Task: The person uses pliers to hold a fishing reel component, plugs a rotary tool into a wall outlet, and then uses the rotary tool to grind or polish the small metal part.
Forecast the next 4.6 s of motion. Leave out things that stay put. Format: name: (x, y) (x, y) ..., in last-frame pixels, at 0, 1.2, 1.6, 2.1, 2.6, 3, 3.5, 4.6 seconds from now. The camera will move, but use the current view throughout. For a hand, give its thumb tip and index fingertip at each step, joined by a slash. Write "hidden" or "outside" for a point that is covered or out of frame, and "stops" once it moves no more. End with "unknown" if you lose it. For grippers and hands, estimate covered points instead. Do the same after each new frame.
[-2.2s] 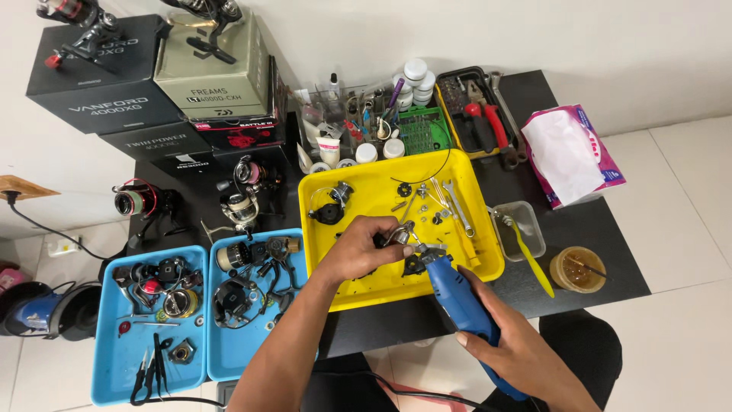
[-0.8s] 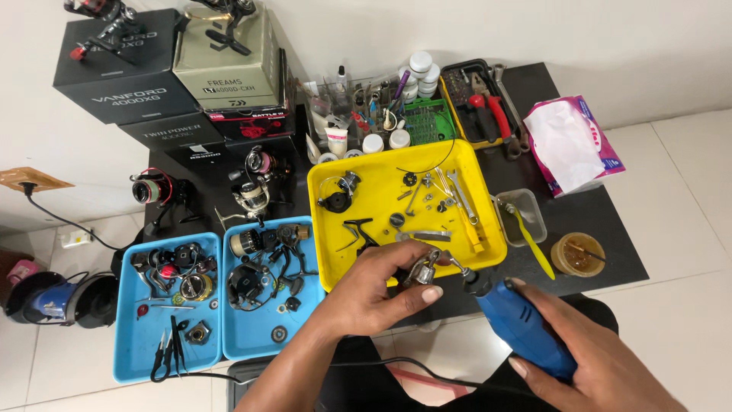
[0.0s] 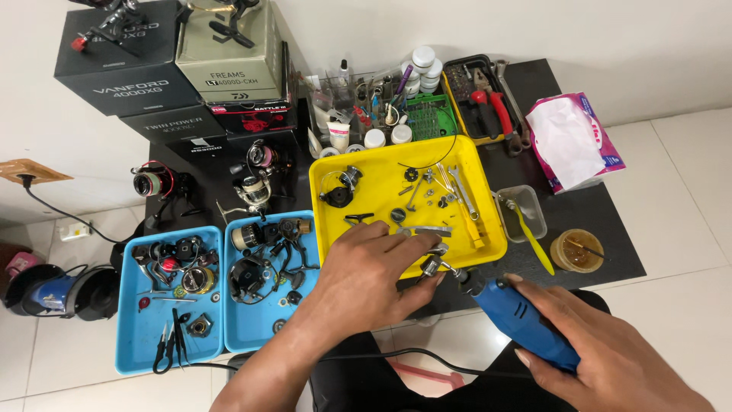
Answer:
small metal fishing reel part: (432, 263) (429, 262) (429, 261) (428, 261) (427, 257) (429, 259) (426, 258) (410, 232)
left hand: (438, 275)/(435, 241) (430, 267)/(424, 247) (430, 267)/(422, 247) (428, 267)/(421, 248) (428, 265)/(421, 242) (430, 266)/(422, 247) (428, 265)/(420, 245) (414, 243)/(405, 247)

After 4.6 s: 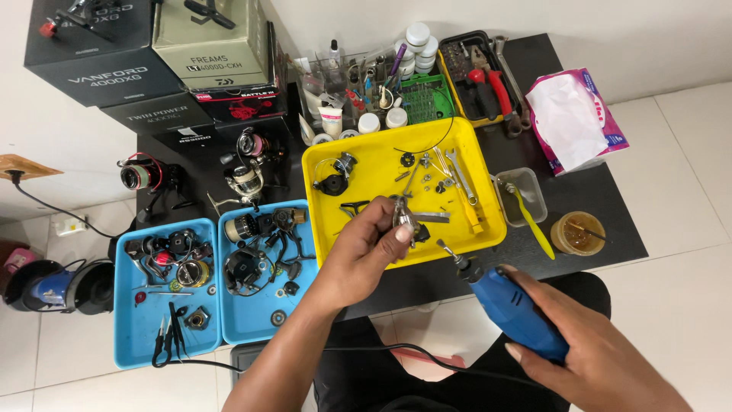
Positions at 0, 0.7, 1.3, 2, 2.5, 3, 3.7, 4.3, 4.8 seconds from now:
small metal fishing reel part: (404, 219) (420, 224) stops
left hand: (408, 230)/(399, 234) (421, 232)/(414, 245) (427, 230)/(418, 245) (427, 231)/(418, 246) (427, 233)/(423, 238) stops

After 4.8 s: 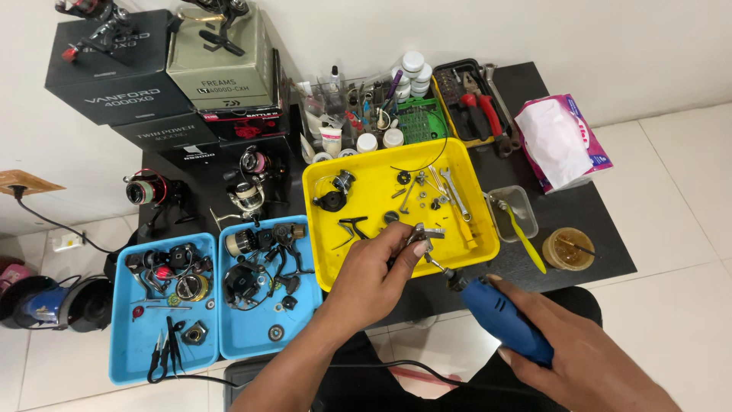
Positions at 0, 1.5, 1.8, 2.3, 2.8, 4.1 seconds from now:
blue rotary tool: (503, 318) (505, 320) (502, 323) (504, 323) (516, 323) (521, 326)
small metal fishing reel part: (419, 236) (413, 233) (414, 233) (414, 234) (409, 247) (425, 257)
left hand: (423, 248)/(416, 250) (420, 246)/(409, 251) (420, 247)/(410, 251) (420, 246)/(411, 251) (421, 260)/(403, 267) (436, 258)/(424, 253)
right hand: (500, 356)/(493, 278) (501, 353)/(497, 276) (500, 359)/(493, 279) (500, 356)/(495, 278) (509, 360)/(506, 278) (518, 367)/(512, 279)

